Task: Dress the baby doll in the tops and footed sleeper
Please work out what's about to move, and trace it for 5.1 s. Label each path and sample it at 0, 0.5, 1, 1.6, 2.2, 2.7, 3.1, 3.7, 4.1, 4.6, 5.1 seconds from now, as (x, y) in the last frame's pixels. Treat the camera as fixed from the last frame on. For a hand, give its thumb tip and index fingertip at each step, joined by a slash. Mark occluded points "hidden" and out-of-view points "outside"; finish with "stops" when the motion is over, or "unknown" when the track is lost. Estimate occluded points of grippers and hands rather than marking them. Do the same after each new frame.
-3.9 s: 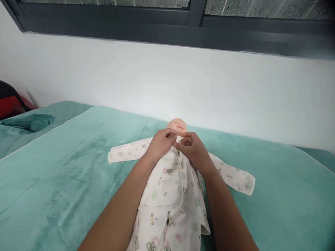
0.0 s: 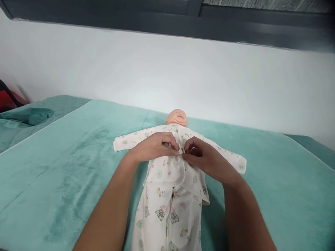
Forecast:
left hand: (181, 153)/(180, 154) (179, 150)/(178, 153) (181, 150)/(179, 154) (182, 150)/(175, 155) (184, 150)/(176, 155) (181, 150)/(177, 155) (181, 153)/(172, 155) (183, 144)/(180, 154) (180, 140)/(176, 151) (183, 151)/(182, 155) (179, 135)/(181, 138)
right hand: (184, 156)/(186, 156) (183, 158)/(185, 162) (186, 153)/(188, 157) (182, 159)/(182, 155) (181, 157)/(183, 154) (181, 156)/(184, 153) (185, 149)/(185, 150) (192, 138)/(194, 139) (187, 140)/(186, 140) (186, 140)/(185, 140) (193, 138)/(190, 135)

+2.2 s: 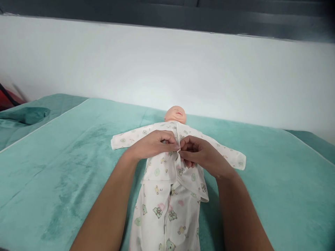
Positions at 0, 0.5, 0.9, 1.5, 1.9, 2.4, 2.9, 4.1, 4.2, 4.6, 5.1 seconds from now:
white patterned baby top: (175, 153) (175, 153) (175, 153) (175, 153) (175, 154) (176, 153) (176, 154) (171, 152) (170, 152) (171, 158) (167, 164)
left hand: (181, 147)/(174, 152) (178, 147)/(174, 152) (178, 150)/(169, 153) (180, 141)/(177, 152) (177, 137)/(173, 148) (180, 148)/(179, 153) (176, 132)/(178, 135) (160, 141)/(164, 137) (156, 147)/(160, 143) (156, 192)/(159, 179) (145, 195)/(153, 187)
right hand: (179, 154)/(180, 151) (178, 153)/(181, 150) (182, 146)/(183, 147) (190, 135)/(191, 136) (185, 136)/(184, 137) (184, 136)/(183, 137) (191, 135)/(188, 132) (184, 150)/(178, 149) (184, 163)/(178, 161) (184, 203)/(183, 189) (205, 198)/(201, 194)

